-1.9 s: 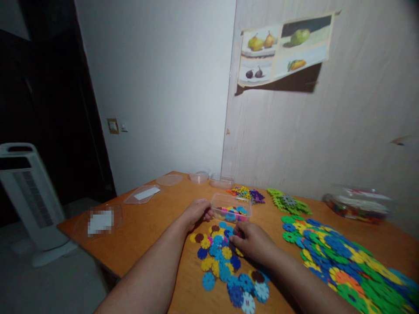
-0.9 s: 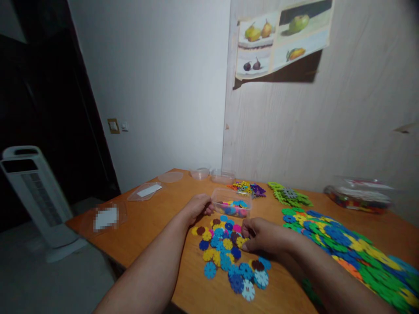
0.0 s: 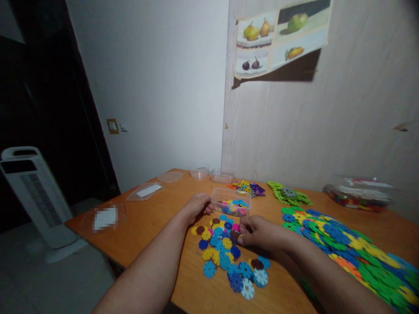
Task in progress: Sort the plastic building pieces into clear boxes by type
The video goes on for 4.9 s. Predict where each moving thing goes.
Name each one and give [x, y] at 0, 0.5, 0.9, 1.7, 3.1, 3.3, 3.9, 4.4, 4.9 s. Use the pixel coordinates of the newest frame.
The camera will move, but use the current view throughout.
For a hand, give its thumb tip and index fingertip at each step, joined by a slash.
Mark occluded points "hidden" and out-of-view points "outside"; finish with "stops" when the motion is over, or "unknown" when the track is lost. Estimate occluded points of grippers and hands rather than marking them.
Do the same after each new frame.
yellow flower disc: [238, 239] [243, 204] hidden hidden hidden hidden hidden hidden hidden
dark blue flower disc: hidden hidden hidden [235, 237] [243, 207] hidden hidden hidden hidden
black flower disc: hidden hidden hidden hidden [252, 236] [252, 236] [245, 206] hidden hidden
right hand: [241, 244]/[247, 239] [246, 207]/[247, 211] [244, 241]/[246, 236] [240, 240]/[242, 237] [248, 210]/[253, 210] [250, 226]/[252, 221] [250, 211]/[252, 207] [253, 249]/[251, 239] [247, 242]/[247, 234]

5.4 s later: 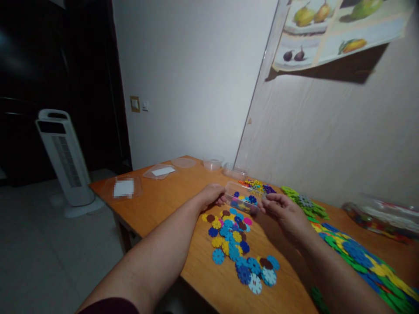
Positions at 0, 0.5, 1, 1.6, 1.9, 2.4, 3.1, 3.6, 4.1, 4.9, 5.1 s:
pile of small flower discs: [237, 247] [237, 247] [237, 247] [231, 239] [229, 235] [232, 238] stops
left hand: [226, 193]/[225, 197] [223, 191]/[222, 195] [226, 190]/[225, 196] [227, 189]/[226, 196] [227, 188]/[226, 196] [225, 190]/[224, 195] [226, 192]/[224, 191] [225, 191]/[224, 188] [223, 180]/[230, 185] [228, 188]/[232, 191] [229, 193]/[230, 192]
right hand: [264, 203]/[267, 202] [269, 203]/[272, 205] [264, 250]/[261, 232] [235, 265]/[239, 227] [232, 237]/[234, 216] [252, 225]/[254, 233] [242, 229]/[248, 237] [244, 228]/[249, 237] [243, 228]/[247, 236] [245, 226]/[248, 229] [264, 204]/[266, 205]

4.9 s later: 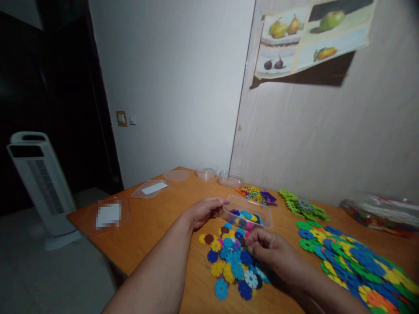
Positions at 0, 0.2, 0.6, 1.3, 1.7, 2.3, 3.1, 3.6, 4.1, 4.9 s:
white flower disc: hidden [261, 270] [263, 271] [260, 215] [252, 224] hidden hidden hidden hidden hidden
brown flower disc: hidden hidden hidden [257, 258] [257, 258] [257, 258] [267, 213] hidden hidden hidden
light blue flower disc: hidden hidden hidden hidden hidden hidden [268, 271] [266, 267] [264, 244] hidden
right hand: [247, 245]/[251, 247] [264, 218]/[267, 217] [261, 262]/[265, 257] [270, 220]/[266, 220] [267, 278]/[273, 268] [269, 223]/[267, 218] [271, 217]/[272, 210] [271, 277]/[269, 264] [263, 238]/[271, 244] [267, 271]/[272, 267]

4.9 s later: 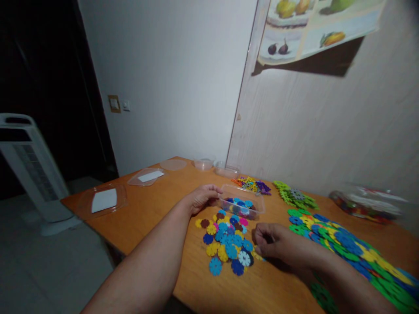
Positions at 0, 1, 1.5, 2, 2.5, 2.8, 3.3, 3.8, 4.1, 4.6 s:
yellow flower disc: [258, 254] [254, 222] [253, 213] hidden hidden hidden hidden hidden hidden hidden
light blue flower disc: [261, 248] [261, 248] [259, 249] [256, 205] hidden hidden hidden hidden hidden hidden
yellow flower disc: hidden hidden hidden hidden hidden hidden [247, 238] [252, 212] hidden hidden
right hand: [258, 252]/[263, 248] [259, 220]/[265, 223] [265, 258]/[264, 249] [264, 213]/[268, 209] [240, 244]/[246, 240] [239, 234]/[244, 238] [247, 237]/[252, 238] [255, 214]/[257, 211] [264, 204]/[266, 197] [261, 202]/[259, 203]

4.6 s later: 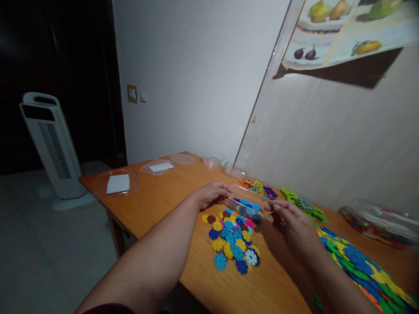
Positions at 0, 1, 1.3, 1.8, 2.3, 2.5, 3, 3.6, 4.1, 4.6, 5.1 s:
yellow flower disc: hidden [242, 248] [240, 247] [242, 240] [256, 211] hidden hidden hidden hidden hidden hidden
light blue flower disc: hidden hidden hidden hidden [238, 235] [237, 234] [257, 204] hidden hidden hidden hidden
yellow flower disc: hidden hidden hidden hidden hidden hidden [242, 242] [246, 231] hidden hidden hidden
dark blue flower disc: hidden hidden hidden hidden hidden hidden hidden hidden [250, 243] [263, 205] hidden
right hand: [271, 205]/[268, 205] [269, 211]/[268, 209] [246, 245]/[253, 244] [243, 234]/[248, 241] [261, 214]/[260, 215] [241, 232]/[242, 231] [259, 210]/[263, 215] [246, 228]/[252, 236] [250, 238]/[258, 240] [268, 213]/[271, 216] [254, 264]/[257, 255]

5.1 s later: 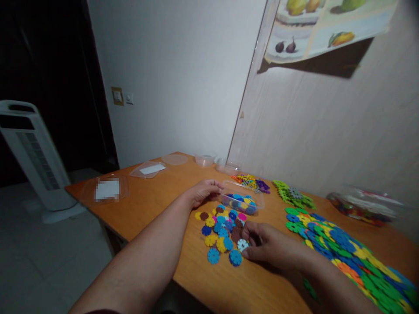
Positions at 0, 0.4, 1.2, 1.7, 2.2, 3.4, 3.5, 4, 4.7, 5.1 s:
white flower disc: [243, 246] [241, 236] [243, 204] hidden hidden hidden hidden hidden hidden hidden
black flower disc: hidden hidden [242, 225] [250, 199] hidden hidden hidden hidden hidden hidden
yellow flower disc: hidden hidden hidden hidden hidden [251, 217] [249, 198] hidden hidden hidden
brown flower disc: hidden hidden hidden hidden hidden [239, 224] [239, 224] [238, 224] [236, 225] [246, 200]
right hand: [246, 255]/[248, 246] [242, 233]/[247, 237] [247, 224]/[250, 226] [257, 205]/[257, 208] [248, 243]/[251, 237] [253, 216]/[259, 217] [257, 207]/[260, 207] [234, 233]/[246, 235] [234, 232]/[244, 233] [251, 209]/[254, 210]

